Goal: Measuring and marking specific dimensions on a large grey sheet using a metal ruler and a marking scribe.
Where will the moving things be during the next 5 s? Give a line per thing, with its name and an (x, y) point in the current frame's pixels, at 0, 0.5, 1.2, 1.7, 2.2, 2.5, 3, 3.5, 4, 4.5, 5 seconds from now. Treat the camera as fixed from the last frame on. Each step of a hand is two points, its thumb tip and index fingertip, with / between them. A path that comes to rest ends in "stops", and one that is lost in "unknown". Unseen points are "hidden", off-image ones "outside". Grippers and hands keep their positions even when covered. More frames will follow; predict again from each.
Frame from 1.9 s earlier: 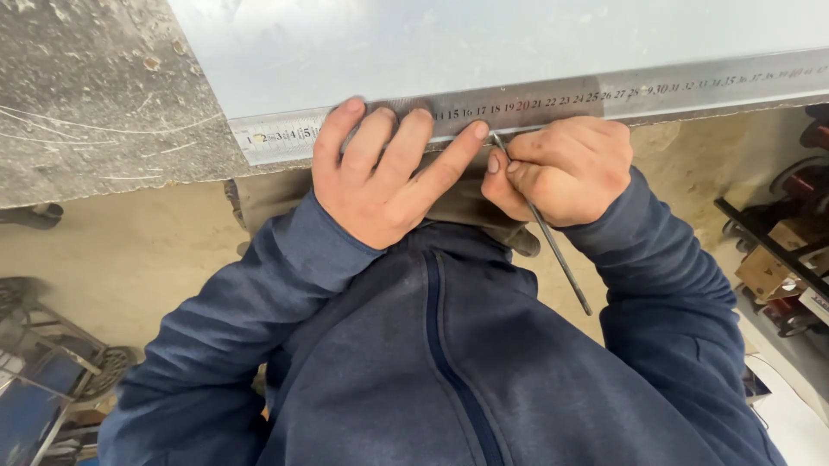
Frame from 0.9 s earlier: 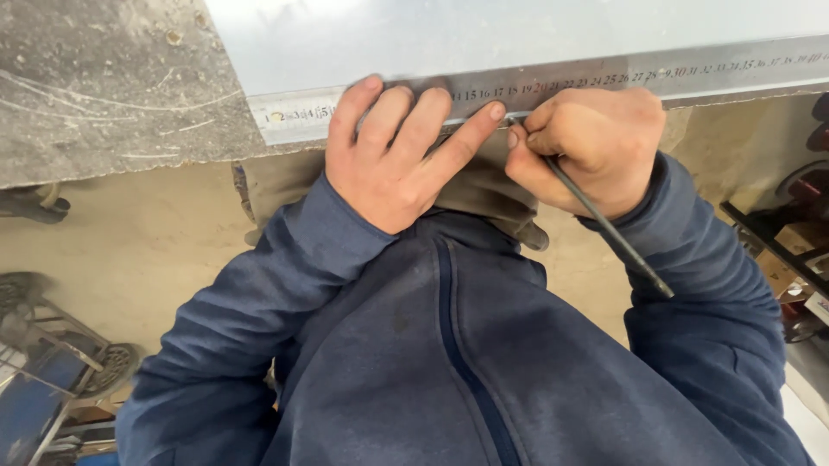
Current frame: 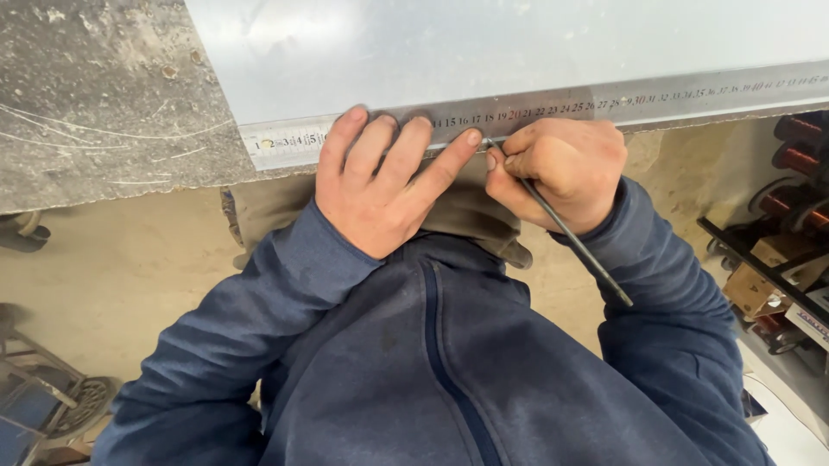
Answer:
thin metal marking scribe: (558, 223) (607, 206) (565, 51) (588, 57) (706, 131) (685, 126) (594, 221) (570, 227) (573, 225) (578, 228) (586, 212)
left hand: (418, 163)/(463, 128) (417, 169)/(472, 130) (439, 186)/(464, 128) (439, 184)/(464, 126) (452, 165)/(471, 128) (443, 165)/(485, 127) (434, 158)/(479, 126) (434, 161)/(474, 132) (432, 165)/(464, 135) (433, 165)/(460, 141) (432, 165)/(459, 135)
right hand: (487, 155)/(521, 168) (514, 161)/(551, 164) outside (543, 36)/outside (574, 99)/(581, 101) (550, 94)/(581, 91) (516, 145)/(548, 165) (508, 149)/(544, 177) (506, 146)/(539, 172) (505, 154)/(539, 172) (507, 143)/(544, 160)

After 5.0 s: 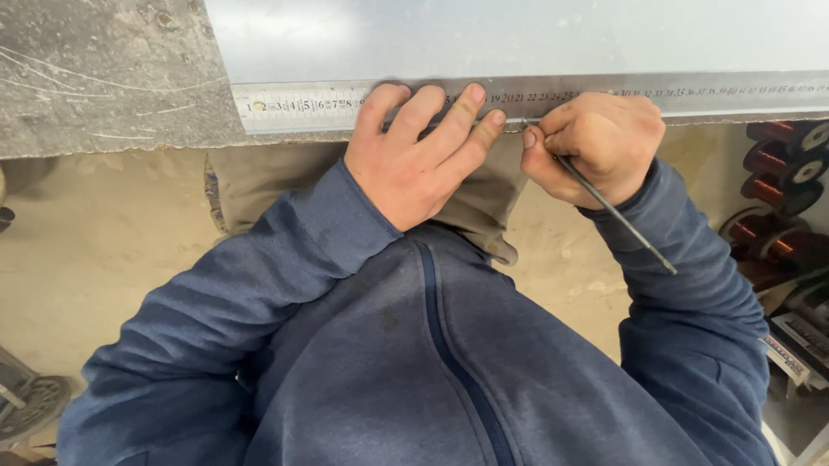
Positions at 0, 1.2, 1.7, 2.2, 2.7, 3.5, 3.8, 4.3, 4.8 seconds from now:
thin metal marking scribe: (598, 197) (665, 79) (680, 113) (647, 188) (591, 194) (595, 194) (593, 194) stops
left hand: (457, 144)/(487, 115) (454, 153)/(498, 102) (461, 146)/(493, 103) (460, 134)/(505, 100) (458, 127)/(507, 93) (456, 126)/(500, 94) (457, 126)/(499, 95) (455, 127)/(498, 97) (451, 133)/(492, 100)
right hand: (526, 130)/(563, 146) (608, 43)/(624, 12) (577, 92)/(581, 92) (542, 124)/(586, 132) (527, 127)/(564, 146) (523, 130)/(564, 145) (522, 130)/(562, 145) (522, 130)/(558, 147) (517, 137)/(555, 151)

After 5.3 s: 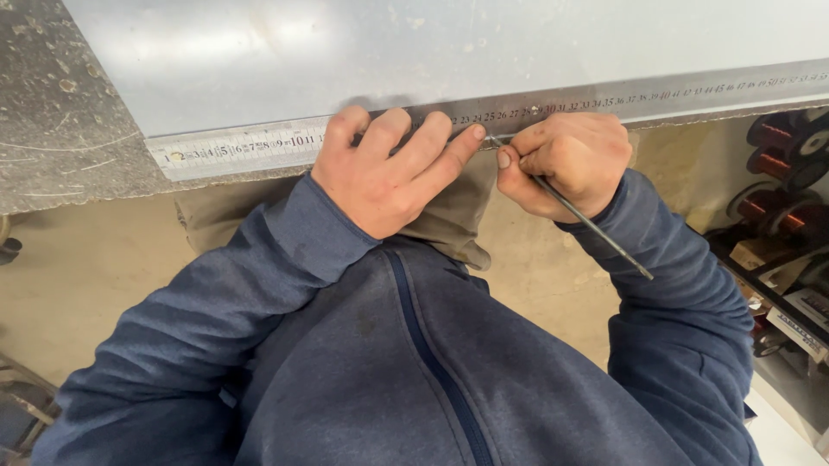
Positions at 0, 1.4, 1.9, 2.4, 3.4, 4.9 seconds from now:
thin metal marking scribe: (570, 207) (611, 168) (473, 52) (701, 116) (596, 188) (582, 186)
left hand: (430, 160)/(465, 126) (439, 158)/(479, 118) (466, 159)/(509, 128) (462, 149)/(509, 112) (449, 125)/(491, 91) (442, 120)/(482, 89)
right hand: (496, 149)/(536, 164) (524, 146)/(567, 125) (419, 45)/outside (624, 103)/(613, 39) (530, 117)/(568, 146) (514, 119)/(556, 142)

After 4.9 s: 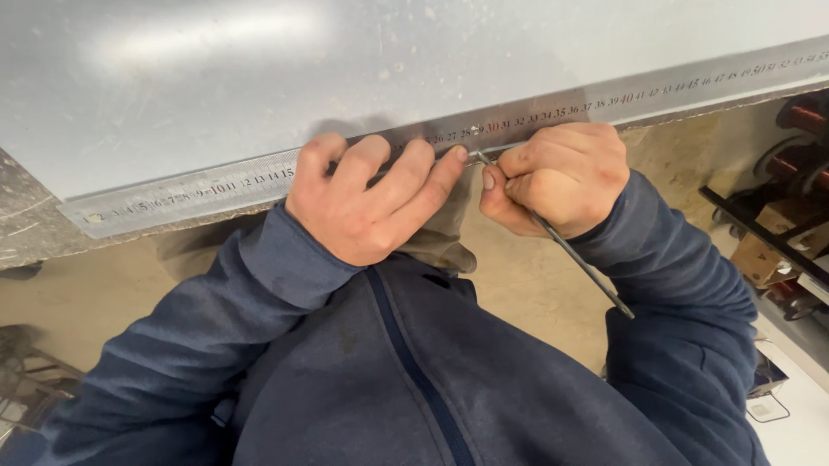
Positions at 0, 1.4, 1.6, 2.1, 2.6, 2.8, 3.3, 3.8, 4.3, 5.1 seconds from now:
thin metal marking scribe: (554, 234) (553, 235) (559, 239) (559, 234) (562, 234) (560, 241) (582, 235) (481, 233) (519, 216) (675, 173)
left hand: (410, 178)/(445, 148) (409, 179)/(439, 153) (408, 182)/(439, 153) (407, 182)/(439, 152) (409, 179)/(438, 152) (408, 181)/(439, 152) (409, 186)/(441, 157) (436, 218)/(470, 190) (426, 226)/(466, 197) (431, 155)/(462, 137)
right hand: (483, 168)/(525, 191) (480, 169)/(519, 191) (482, 173)/(523, 195) (482, 172)/(518, 192) (483, 170)/(517, 191) (482, 171)/(523, 193) (487, 171)/(534, 187) (384, 195)/(378, 164) (456, 181)/(429, 124) (567, 137)/(572, 127)

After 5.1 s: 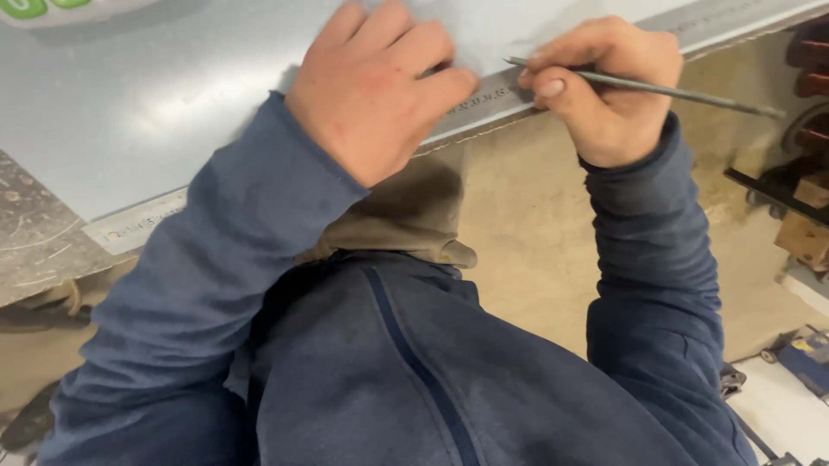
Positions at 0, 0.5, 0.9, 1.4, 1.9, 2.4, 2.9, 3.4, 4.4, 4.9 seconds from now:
thin metal marking scribe: (644, 87) (588, 168) (539, 176) (539, 170) (536, 172) (534, 176) (536, 179) (528, 177) (529, 187) (587, 174)
left hand: (427, 102)/(452, 81) (411, 100)/(449, 72) (421, 91)/(445, 66) (416, 93)/(445, 67) (417, 92)/(449, 66) (416, 94)/(450, 66) (416, 91)/(446, 68) (410, 101)/(442, 72) (410, 108)/(441, 73) (409, 104)/(443, 66)
right hand: (543, 69)/(549, 64) (498, 129)/(530, 137) (480, 118)/(514, 139) (484, 112)/(517, 133) (480, 112)/(513, 133) (479, 116)/(515, 139) (480, 122)/(515, 142) (476, 117)/(511, 139) (475, 125)/(514, 150) (502, 125)/(542, 132)

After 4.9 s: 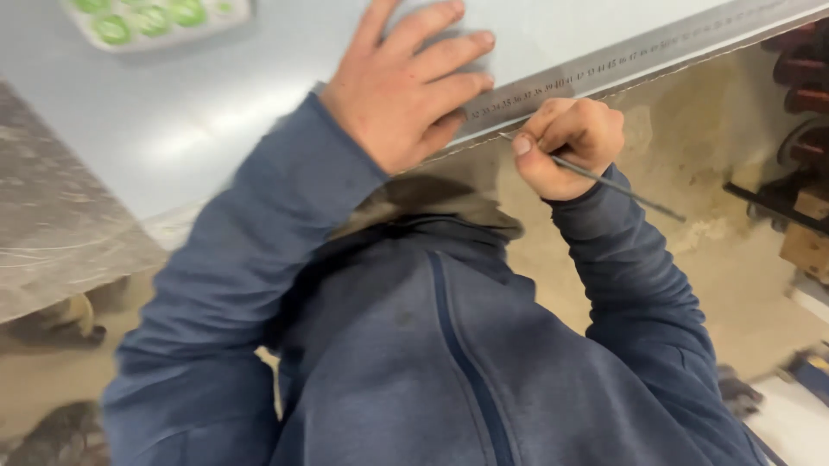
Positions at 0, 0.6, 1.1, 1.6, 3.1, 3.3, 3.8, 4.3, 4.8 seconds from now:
thin metal marking scribe: (593, 177) (400, 223) (382, 181) (666, 184) (542, 221) (542, 222) (544, 224) (548, 219) (544, 225)
left hand: (438, 114)/(471, 82) (476, 153)/(549, 79) (547, 145)/(584, 85) (457, 158)/(485, 131) (438, 143)/(471, 110) (438, 143)/(471, 110) (436, 149)/(471, 111) (438, 146)/(469, 112) (439, 143)/(468, 114)
right hand: (518, 134)/(554, 141) (333, 277)/(330, 158) (323, 237)/(311, 111) (589, 153)/(585, 141) (494, 162)/(526, 188) (494, 164)/(526, 188) (494, 164)/(514, 179) (491, 164)/(520, 184) (490, 167)/(517, 186)

